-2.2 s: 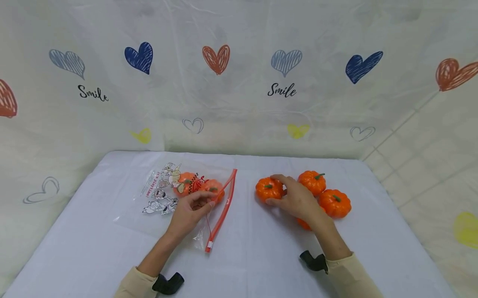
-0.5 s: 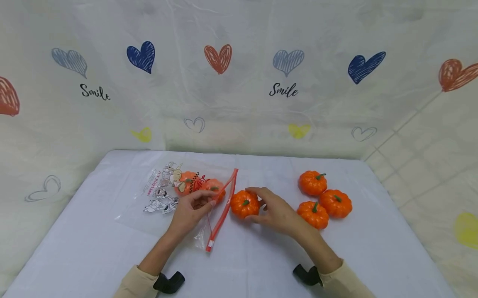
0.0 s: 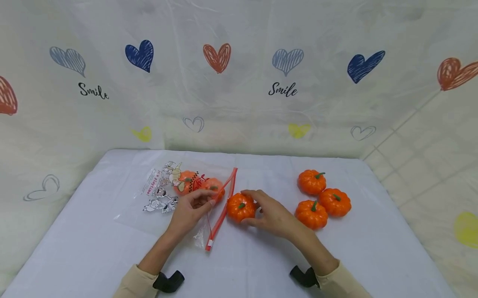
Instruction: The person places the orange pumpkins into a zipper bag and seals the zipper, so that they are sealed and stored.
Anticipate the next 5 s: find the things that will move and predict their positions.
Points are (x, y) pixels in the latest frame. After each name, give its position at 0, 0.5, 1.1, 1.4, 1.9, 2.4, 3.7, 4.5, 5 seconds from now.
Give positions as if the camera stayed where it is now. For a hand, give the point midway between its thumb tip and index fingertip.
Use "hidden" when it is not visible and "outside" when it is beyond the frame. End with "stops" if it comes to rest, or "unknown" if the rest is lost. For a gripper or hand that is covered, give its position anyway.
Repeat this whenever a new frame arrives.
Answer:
small orange pumpkin: (240, 208) (236, 210) (231, 206) (230, 204) (228, 199) (227, 196) (222, 191) (216, 186) (216, 186)
right hand: (248, 209) (245, 210) (241, 207) (241, 204) (241, 197) (242, 197) (238, 202) (237, 197) (250, 197)

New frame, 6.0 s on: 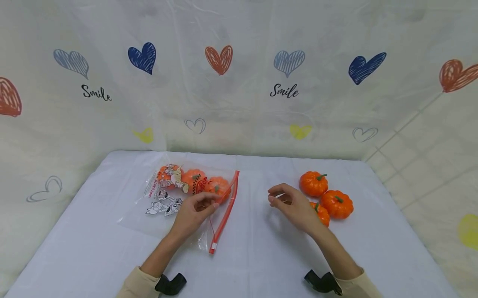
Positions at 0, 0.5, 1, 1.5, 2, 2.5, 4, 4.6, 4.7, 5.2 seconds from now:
small orange pumpkin: (316, 215) (316, 215) (316, 215) (316, 215) (316, 215) (312, 215) (296, 217) (287, 217) (286, 217) (276, 217)
right hand: (276, 197) (288, 196) (301, 195) (315, 197) (322, 200) (324, 205) (304, 217) (298, 219) (297, 219) (286, 220)

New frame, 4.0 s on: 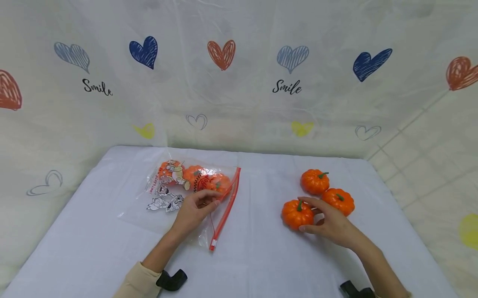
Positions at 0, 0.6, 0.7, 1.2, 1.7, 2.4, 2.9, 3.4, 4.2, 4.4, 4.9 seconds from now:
small orange pumpkin: (298, 214) (290, 214) (289, 214) (278, 214) (265, 215) (255, 216) (245, 216) (235, 215) (227, 218) (226, 218) (223, 217)
right hand: (306, 214) (300, 216) (299, 216) (289, 217) (275, 218) (265, 217) (256, 216) (245, 217) (237, 218) (236, 218) (232, 218)

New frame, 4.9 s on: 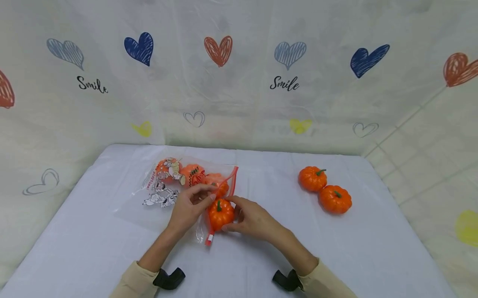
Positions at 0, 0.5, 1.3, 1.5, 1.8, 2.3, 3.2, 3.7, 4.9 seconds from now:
small orange pumpkin: (220, 214) (214, 212) (210, 212) stops
right hand: (229, 215) (227, 212) (224, 212) (221, 215) (223, 213) (244, 201) (278, 192) (290, 190) (321, 186)

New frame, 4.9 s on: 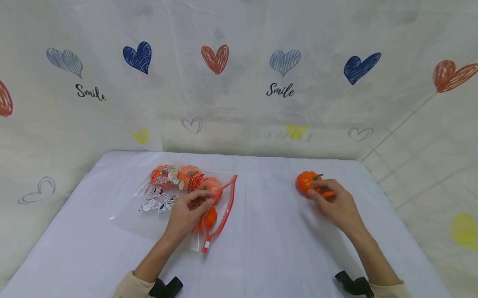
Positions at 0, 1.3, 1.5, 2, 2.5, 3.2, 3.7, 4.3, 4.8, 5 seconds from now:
small orange pumpkin: (330, 202) (332, 204) (331, 204) (328, 203) (320, 207) (308, 210) (296, 212) (279, 213) (263, 216) (257, 218)
right hand: (318, 190) (339, 200) (339, 201) (335, 204) (326, 208) (316, 210) (306, 211) (289, 214) (273, 217) (267, 219)

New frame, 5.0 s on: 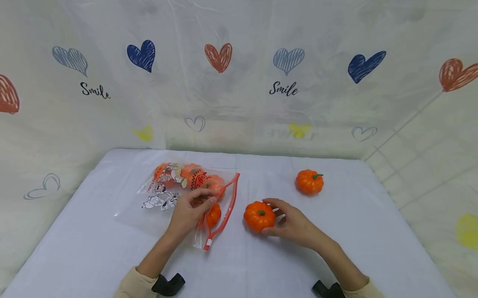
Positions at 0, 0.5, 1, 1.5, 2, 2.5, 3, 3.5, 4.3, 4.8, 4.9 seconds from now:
small orange pumpkin: (259, 217) (250, 217) (237, 219) (228, 218) (220, 219) (216, 219) (213, 221) (210, 221) (214, 217) (210, 213) (210, 212)
right hand: (269, 217) (259, 218) (247, 218) (238, 218) (232, 220) (230, 219) (224, 223) (221, 223) (224, 220) (220, 217) (220, 217)

